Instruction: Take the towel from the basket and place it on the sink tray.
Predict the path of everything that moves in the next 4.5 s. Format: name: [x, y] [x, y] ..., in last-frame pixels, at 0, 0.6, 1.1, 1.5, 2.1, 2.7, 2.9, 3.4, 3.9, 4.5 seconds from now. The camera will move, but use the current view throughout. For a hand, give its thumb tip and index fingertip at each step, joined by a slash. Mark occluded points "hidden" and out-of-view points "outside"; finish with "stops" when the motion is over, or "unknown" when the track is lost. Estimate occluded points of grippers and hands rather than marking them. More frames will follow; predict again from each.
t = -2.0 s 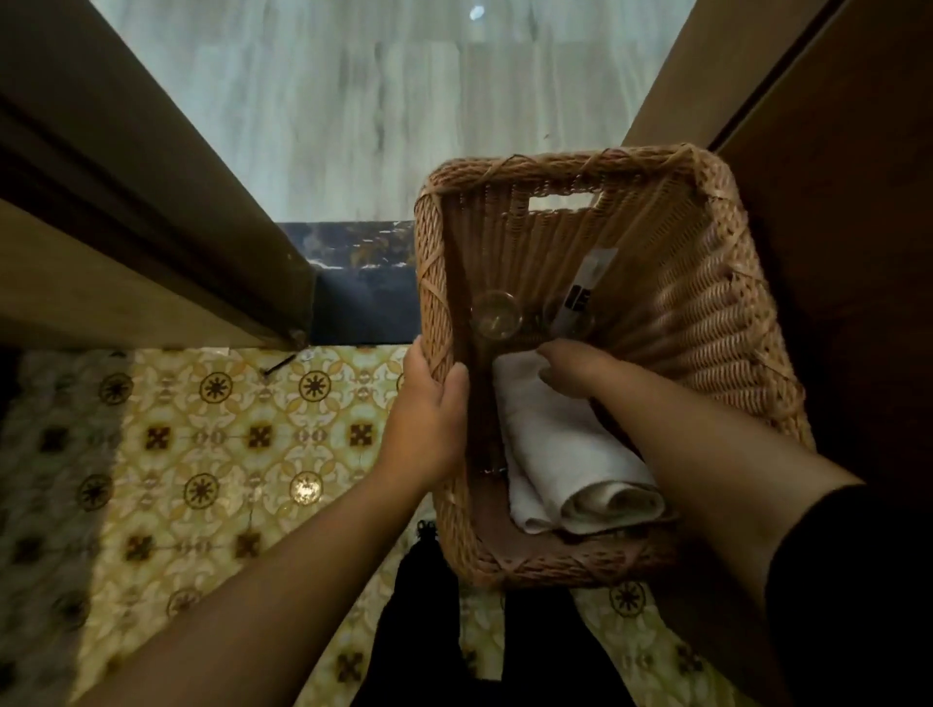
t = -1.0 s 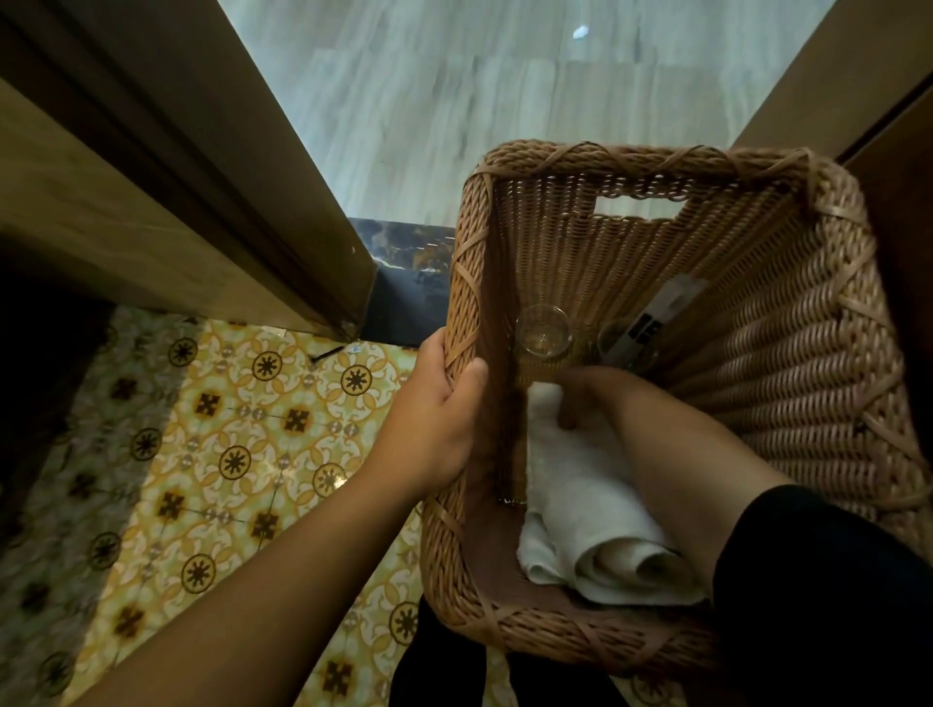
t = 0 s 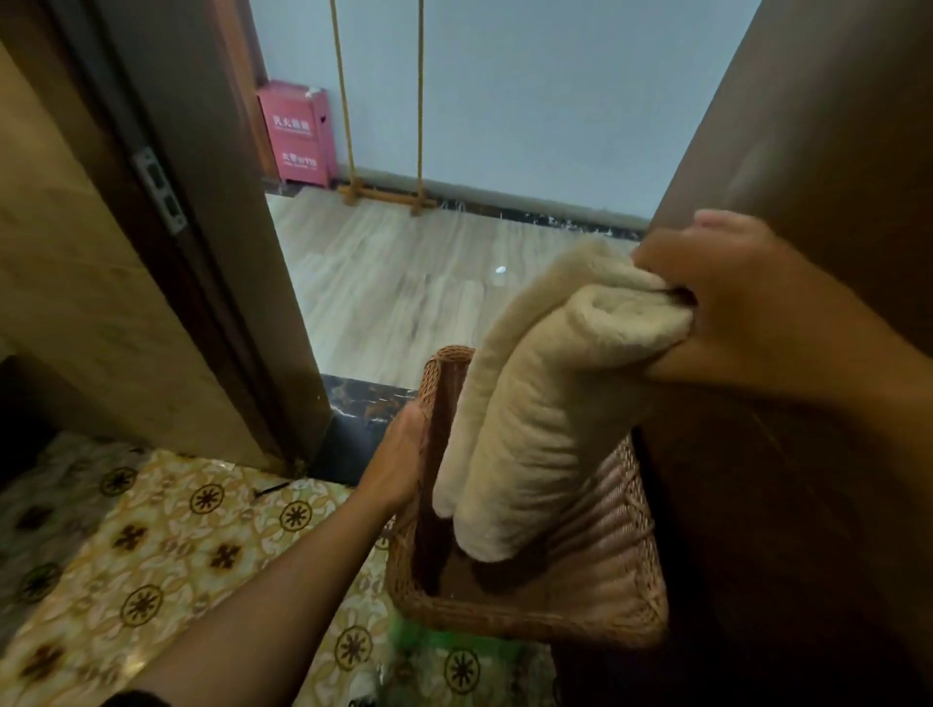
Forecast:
white rolled towel: [547, 396] [137, 395] outside outside outside outside outside outside outside outside
left hand: [440, 400]/[461, 411] [52, 468]/[53, 439] outside outside outside outside outside outside outside outside
right hand: [623, 364]/[639, 311] outside outside outside outside outside outside outside outside outside

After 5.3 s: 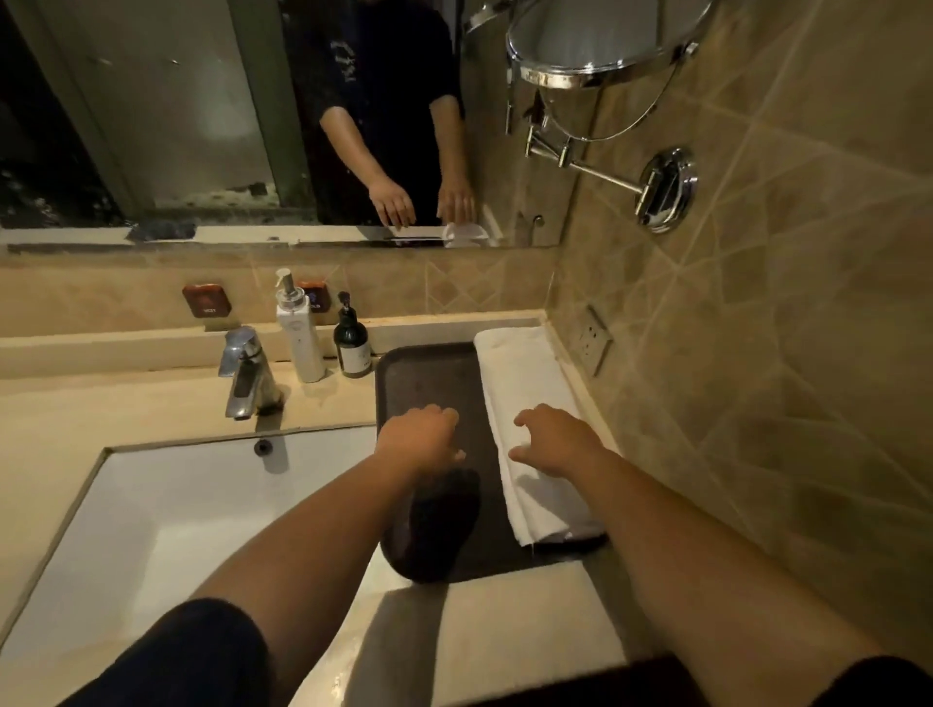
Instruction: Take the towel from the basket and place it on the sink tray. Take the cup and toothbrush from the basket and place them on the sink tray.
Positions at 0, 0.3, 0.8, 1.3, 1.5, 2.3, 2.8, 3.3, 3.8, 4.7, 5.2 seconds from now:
left hand: [461, 452]/[450, 427] [449, 559]/[441, 522] outside unknown
right hand: [509, 451]/[517, 421] [495, 590]/[521, 543] outside unknown

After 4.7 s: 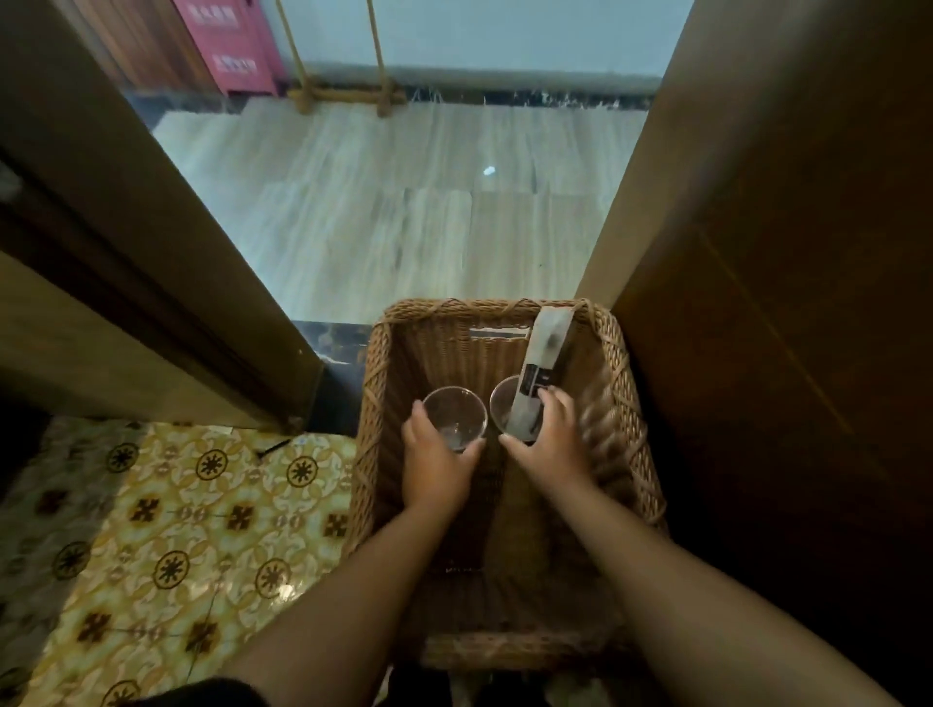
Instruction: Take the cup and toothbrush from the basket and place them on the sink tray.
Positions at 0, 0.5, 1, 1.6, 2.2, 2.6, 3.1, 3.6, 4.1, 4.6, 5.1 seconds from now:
clear plastic cup: [453, 418] [157, 465] outside outside outside outside outside outside outside outside outside
clear plastic cup: [519, 408] [277, 403] outside outside outside outside outside outside outside stops
wrapped toothbrush: [536, 373] [265, 344] outside outside outside outside outside outside outside outside outside
left hand: [481, 439]/[414, 395] [215, 480]/[84, 451] outside outside outside outside outside outside outside outside outside
right hand: [501, 432]/[542, 385] [262, 459]/[281, 369] outside outside outside outside outside outside outside outside outside

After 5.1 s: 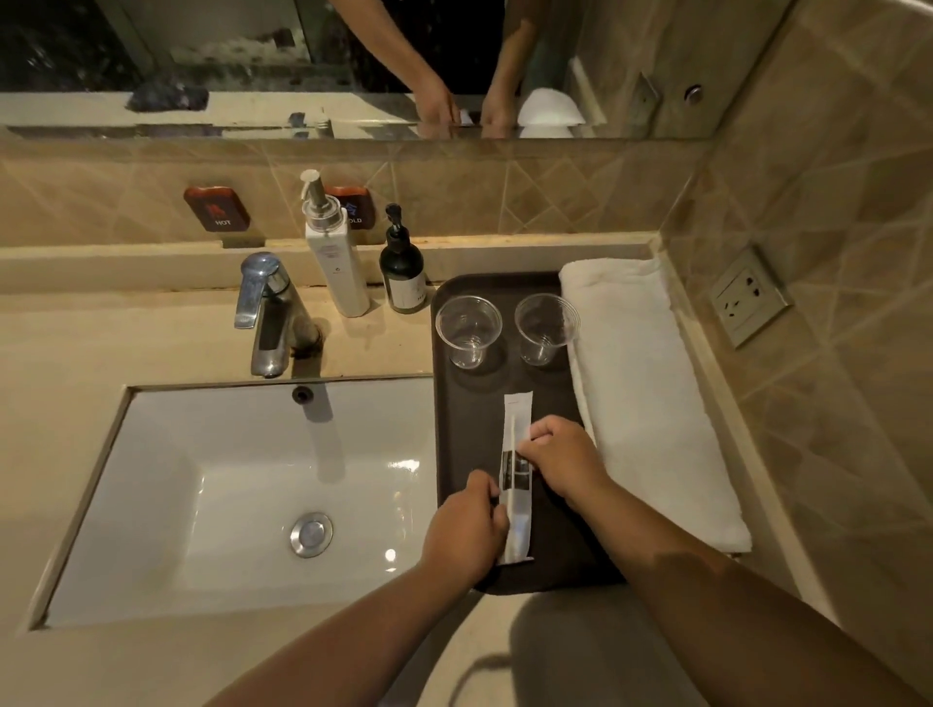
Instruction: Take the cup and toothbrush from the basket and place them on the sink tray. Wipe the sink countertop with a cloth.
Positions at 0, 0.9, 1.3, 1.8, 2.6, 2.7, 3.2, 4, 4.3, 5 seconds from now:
left hand: [501, 497]/[495, 498] [515, 504]/[506, 497] [495, 469]/[484, 463] [460, 466]/[443, 429] [348, 636]/[321, 573] [308, 650]/[282, 586] outside outside outside outside
right hand: [520, 446]/[524, 445] [524, 435]/[533, 425] [524, 437]/[526, 422] [505, 469]/[523, 416] [398, 625]/[416, 538] [373, 634]/[388, 545] [147, 703]/[172, 610] outside outside outside

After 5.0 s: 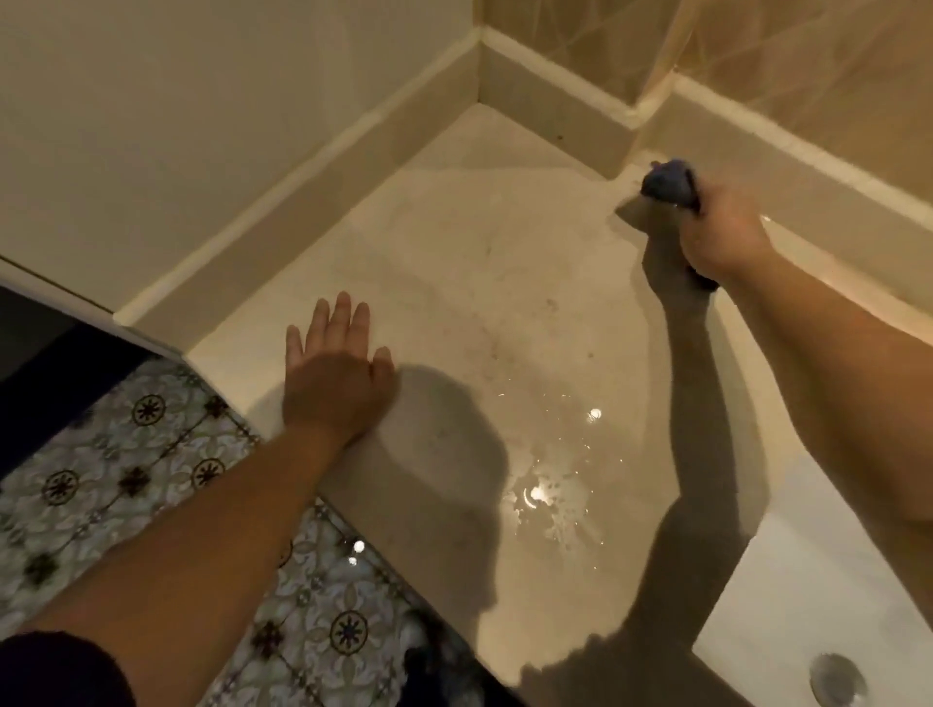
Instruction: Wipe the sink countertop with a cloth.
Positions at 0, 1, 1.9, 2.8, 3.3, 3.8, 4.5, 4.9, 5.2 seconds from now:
dark blue cloth: [679, 211] [418, 619] [739, 257] [454, 646] [853, 424] [764, 286] outside [616, 609] [793, 267]
right hand: [677, 215]/[656, 193] [399, 646]/[377, 580] [731, 277]/[740, 258] [451, 684]/[452, 613] [889, 402]/[859, 388] [753, 306]/[769, 289] outside [660, 598]/[617, 556] [790, 261]/[777, 258]

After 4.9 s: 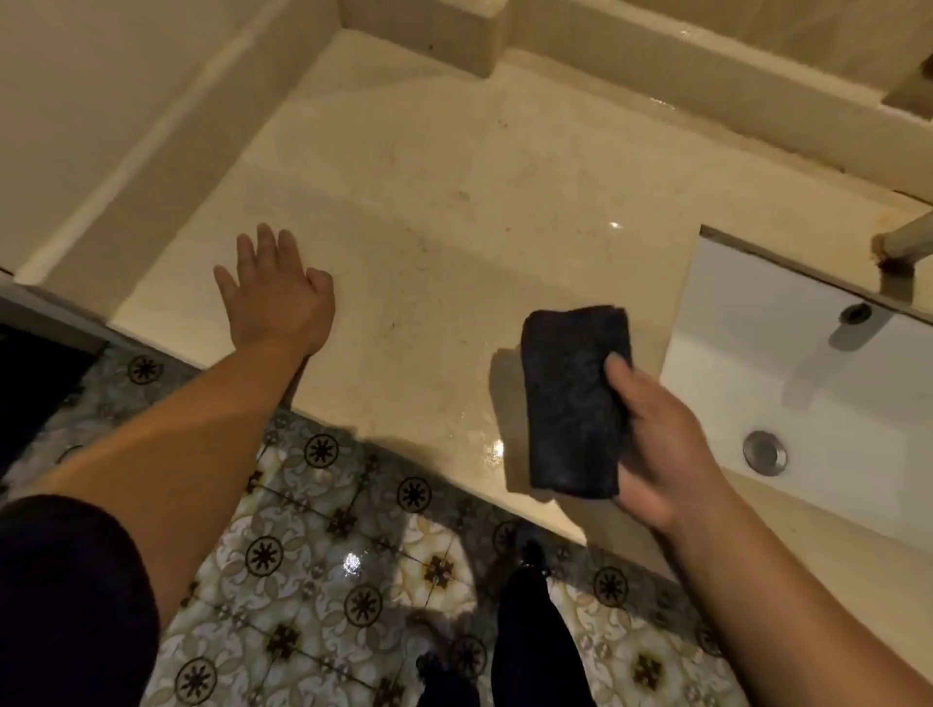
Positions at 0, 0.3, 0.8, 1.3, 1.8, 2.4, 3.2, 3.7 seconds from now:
dark blue cloth: [576, 401] [647, 105] [496, 271] [425, 475] [446, 622] outside [512, 368] [485, 425]
left hand: [308, 271]/[277, 235] [308, 272]/[278, 235] [310, 271]/[279, 234] [309, 271]/[280, 235] [380, 370]/[406, 341] outside [417, 378]/[430, 368] [466, 475]/[472, 396]
right hand: [603, 364]/[565, 357] [642, 96]/[634, 103] [490, 304]/[482, 271] [415, 489]/[393, 454] [434, 573]/[393, 558] outside [579, 393]/[568, 390] [488, 468]/[521, 407]

